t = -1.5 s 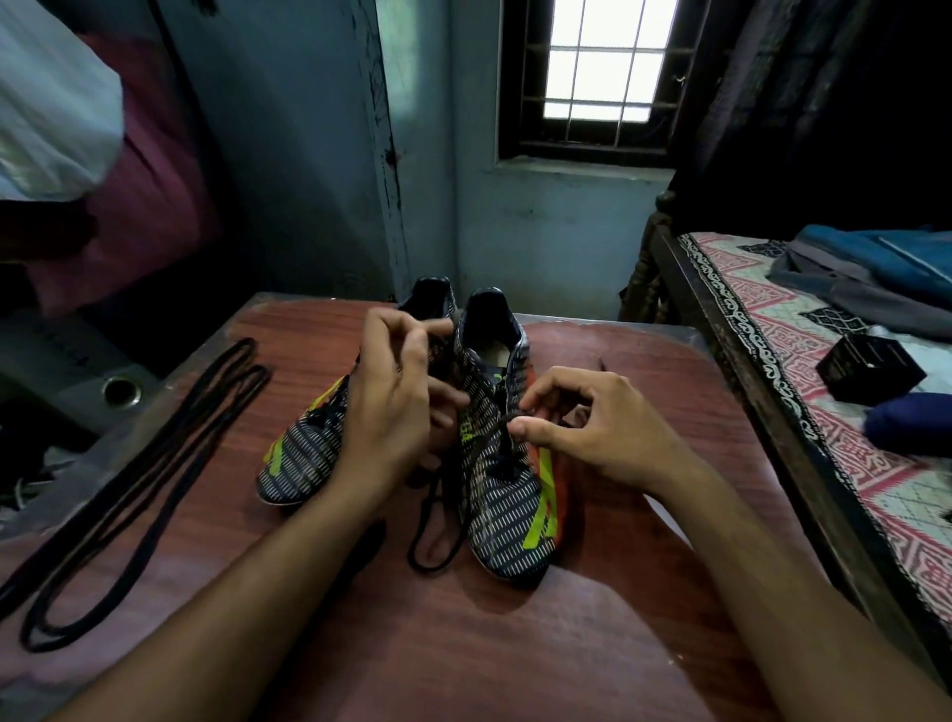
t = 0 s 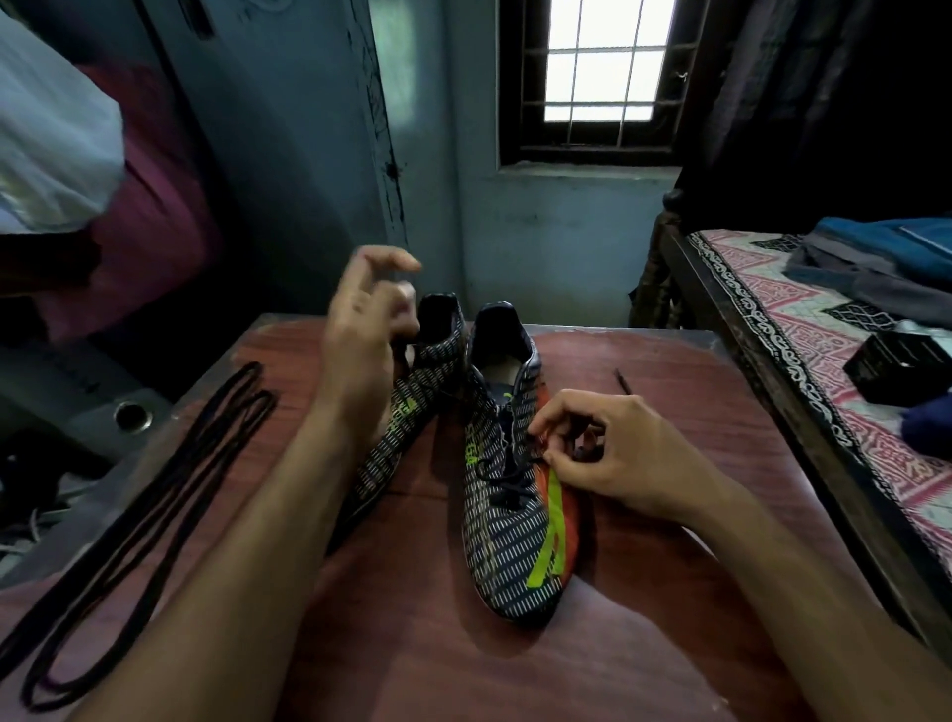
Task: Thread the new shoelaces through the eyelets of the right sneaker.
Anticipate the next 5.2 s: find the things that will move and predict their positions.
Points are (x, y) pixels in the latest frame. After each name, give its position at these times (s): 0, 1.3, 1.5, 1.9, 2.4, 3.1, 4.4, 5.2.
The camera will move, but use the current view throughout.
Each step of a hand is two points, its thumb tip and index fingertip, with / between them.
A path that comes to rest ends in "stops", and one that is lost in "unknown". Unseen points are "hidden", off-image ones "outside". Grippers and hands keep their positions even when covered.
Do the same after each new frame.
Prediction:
black patterned sneaker with neon stripes: (509, 469) (504, 442) (505, 461) (512, 466) (512, 466) (509, 469) (513, 472) (516, 476)
black shoelace: (503, 454) (506, 415) (510, 406) (514, 419) (518, 440) (514, 445) stops
left hand: (410, 289)/(420, 277) (490, 345)/(497, 346) (479, 335)/(485, 347) (477, 362)/(501, 326) (477, 369)/(508, 373) (468, 383)/(508, 376) (443, 361)/(479, 366) (511, 378)/(508, 367)
right hand: (550, 456)/(532, 437) (511, 446)/(503, 406) (518, 450)/(507, 425) (534, 429)/(530, 430) (525, 432)/(520, 451) (513, 453)/(499, 451) (540, 450)/(517, 430) (529, 452)/(533, 451)

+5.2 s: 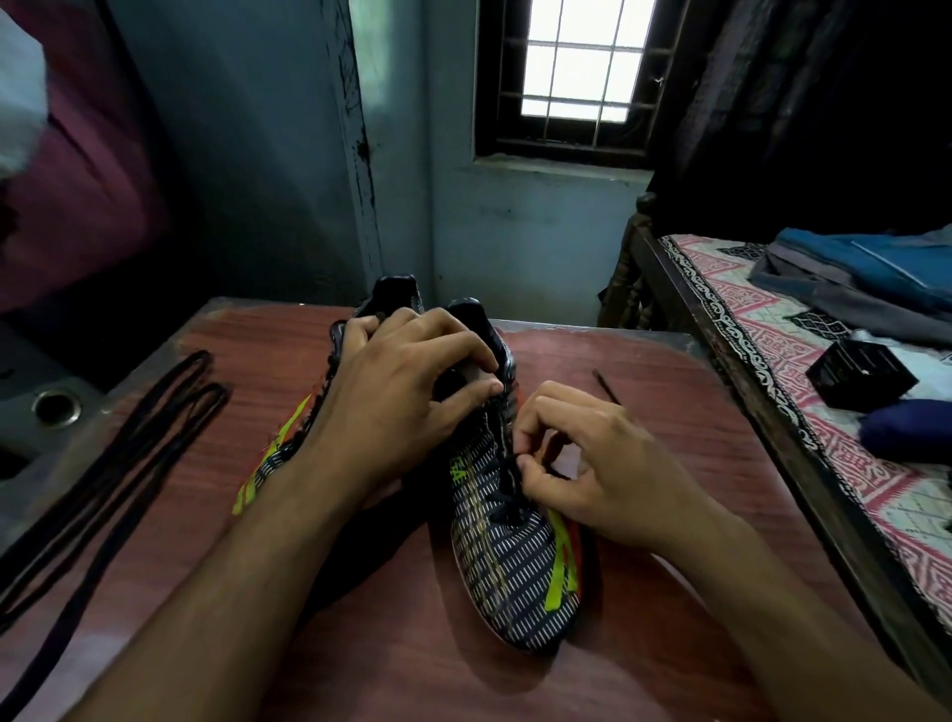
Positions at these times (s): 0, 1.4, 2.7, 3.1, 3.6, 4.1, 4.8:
black patterned sneaker with neon stripes: (503, 484) (514, 487) (555, 476) stops
black shoelace: (506, 454) (514, 472) (561, 452) (569, 458) (565, 463) (569, 462) (573, 461)
left hand: (501, 377)/(495, 365) (511, 427)/(513, 441) (563, 418)/(550, 425) (566, 430)/(564, 421) (573, 432)/(549, 441) (570, 431)/(564, 426) (560, 430)/(565, 424)
right hand: (518, 458)/(523, 457) (526, 459)/(511, 467) (561, 436)/(566, 411) (555, 424)/(586, 454) (557, 447)/(568, 465) (561, 450)/(574, 451) (570, 438)/(580, 441)

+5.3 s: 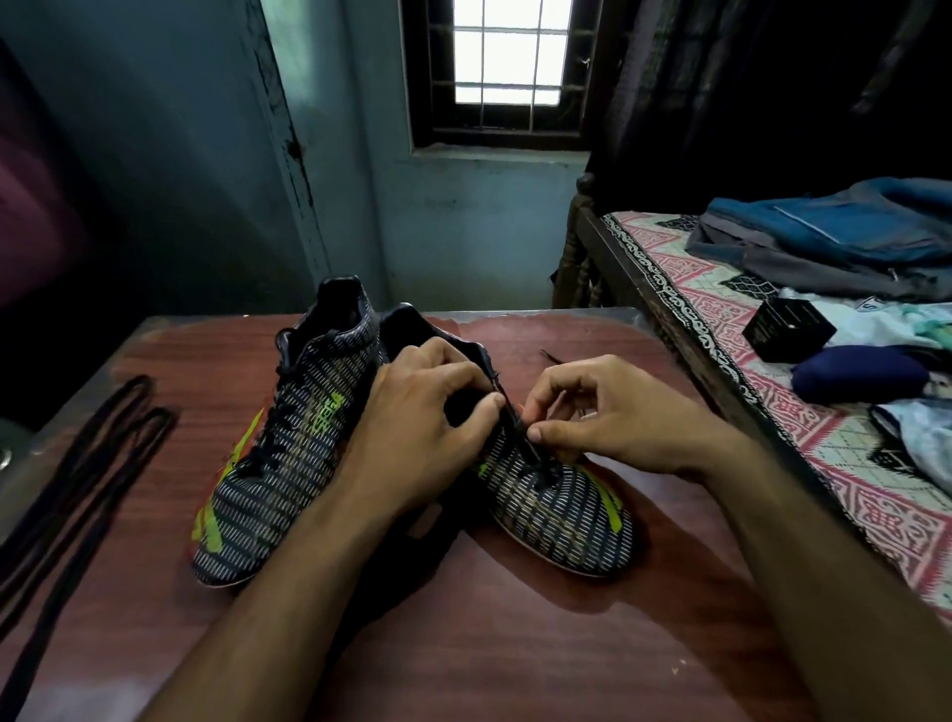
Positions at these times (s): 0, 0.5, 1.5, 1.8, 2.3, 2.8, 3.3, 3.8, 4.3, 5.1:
black patterned sneaker with neon stripes: (518, 459) (511, 455) (490, 462) (492, 458) (494, 449) (431, 475) (431, 475) (431, 475) (487, 452) (485, 453)
black shoelace: (530, 444) (520, 439) (539, 439) (565, 396) (394, 332) (255, 182) (429, 262) (407, 378) (442, 513) (437, 520)
left hand: (501, 392)/(496, 400) (442, 392)/(465, 360) (407, 365)/(425, 304) (451, 378)/(455, 334) (486, 400)/(481, 350) (437, 356)/(391, 317) (394, 319)/(400, 295) (443, 354)/(444, 334) (485, 407)/(479, 392) (483, 410)/(474, 346)
right hand: (527, 435)/(529, 426) (523, 429)/(524, 422) (536, 429)/(571, 455) (542, 360)/(596, 417) (327, 196)/(322, 257) (299, 167)/(270, 170) (415, 230)/(388, 208) (395, 324)/(386, 331) (516, 405)/(511, 401) (496, 415)/(487, 412)

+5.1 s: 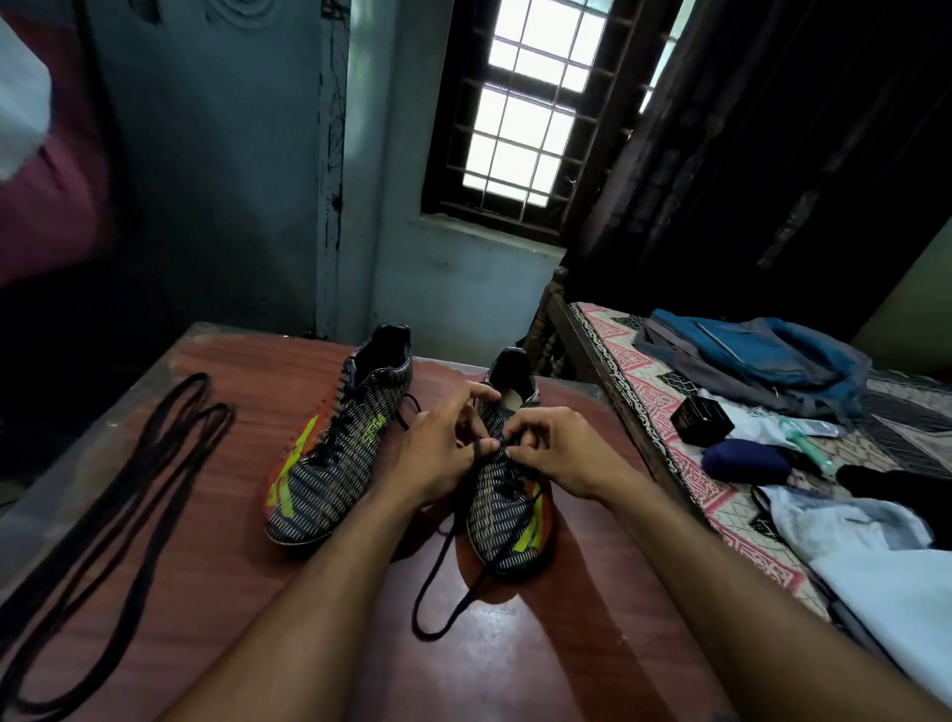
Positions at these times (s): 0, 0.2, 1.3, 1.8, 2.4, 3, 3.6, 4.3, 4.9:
black patterned sneaker with neon stripes: (509, 473) (504, 472) (501, 460) (501, 454) (506, 452) (505, 449) stops
black shoelace: (454, 524) (448, 527) (425, 609) (422, 611) (438, 601) (442, 594) (523, 449) (580, 417) (499, 430)
left hand: (498, 445)/(500, 396) (494, 440)/(500, 383) (476, 430)/(491, 377) (476, 429)/(483, 369) (492, 443)/(492, 386) (486, 438)/(489, 394) (482, 436)/(486, 398) (485, 437)/(489, 406) (459, 401)/(473, 398)
right hand: (506, 450)/(505, 446) (501, 449)/(503, 447) (486, 434)/(491, 431) (484, 434)/(487, 431) (497, 417)/(497, 421) (498, 433)/(506, 432) (555, 394)/(559, 397) (619, 368)/(631, 379) (509, 433)/(521, 434)

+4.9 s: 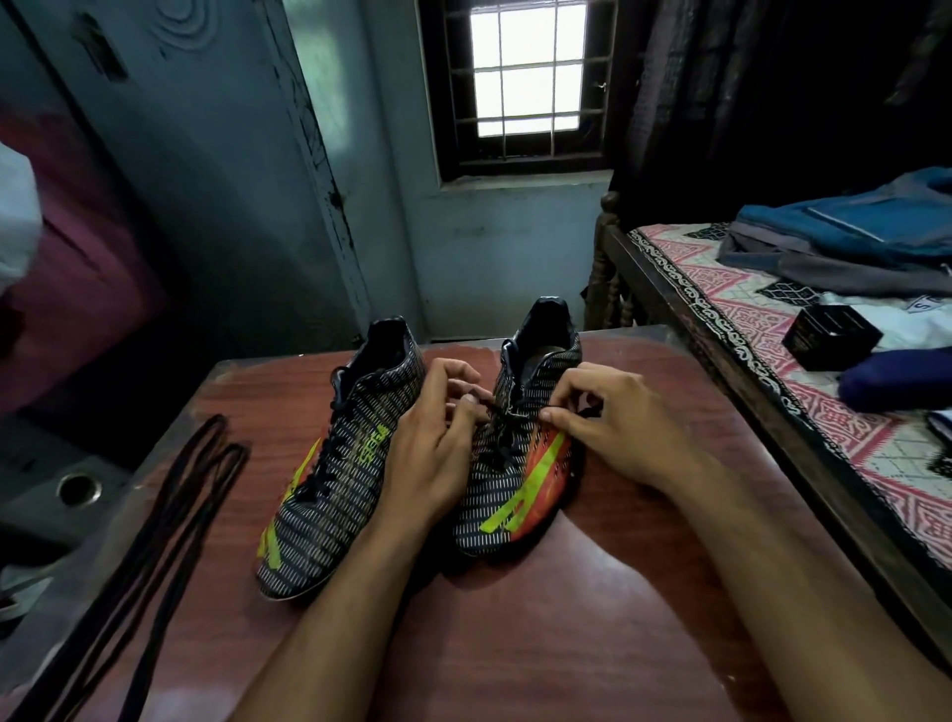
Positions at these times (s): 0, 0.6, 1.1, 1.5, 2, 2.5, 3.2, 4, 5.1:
black patterned sneaker with neon stripes: (524, 436) (525, 440) (533, 446) (542, 457) (553, 460) (555, 461) (552, 459) (557, 450) (564, 448)
black shoelace: (524, 417) (537, 418) (527, 422) (540, 430) (556, 428) (546, 435) (549, 422) (559, 416) (614, 374)
left hand: (464, 393)/(479, 386) (510, 415)/(513, 409) (513, 422)/(503, 438) (525, 452)/(515, 460) (519, 443)/(544, 415) (512, 441)/(541, 407) (505, 439)/(542, 406) (517, 437)/(526, 360) (516, 428)/(527, 364)
right hand: (539, 416)/(555, 414) (525, 431)/(551, 416) (537, 398)/(549, 405) (544, 402)/(557, 410) (554, 395)/(569, 387) (564, 406)/(546, 419) (578, 386)/(554, 399) (557, 385)/(587, 412) (654, 293)/(648, 358)

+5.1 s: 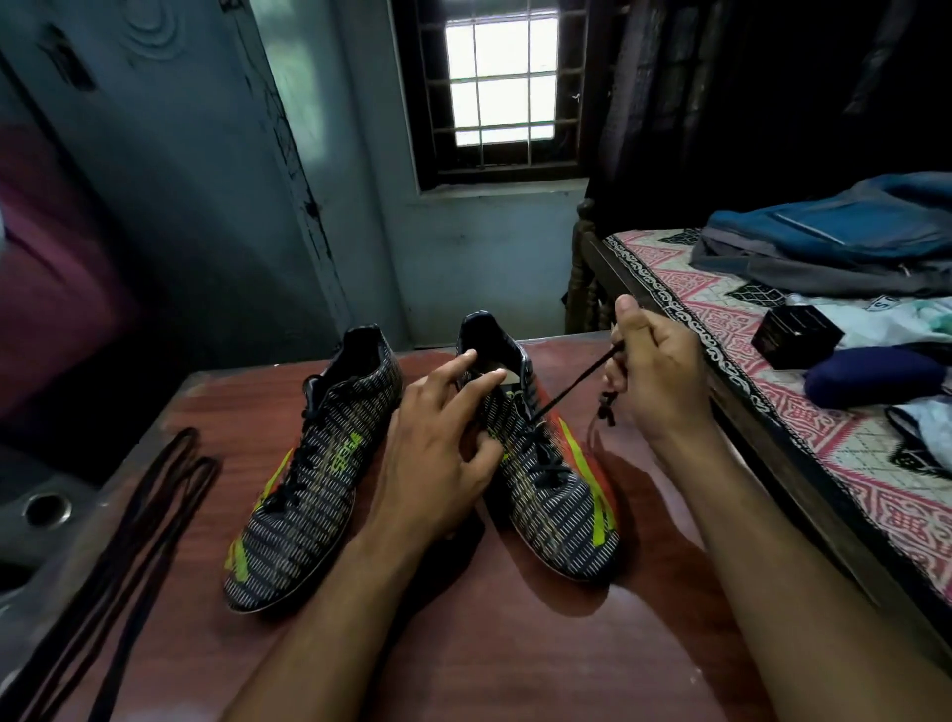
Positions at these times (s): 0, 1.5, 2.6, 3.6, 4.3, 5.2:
black patterned sneaker with neon stripes: (535, 451) (542, 457) (542, 457) (504, 462) (502, 461) (496, 464)
black shoelace: (583, 377) (552, 380) (514, 470) (513, 419) stops
left hand: (489, 432)/(499, 369) (474, 414)/(479, 436) (552, 413)/(545, 356) (509, 394)/(517, 384) (510, 403)/(505, 399) (508, 402)/(498, 404)
right hand: (619, 297)/(616, 360) (627, 316)/(623, 356) (533, 345)/(540, 413) (524, 423)/(535, 399) (521, 426)/(533, 400) (517, 426)/(525, 398)

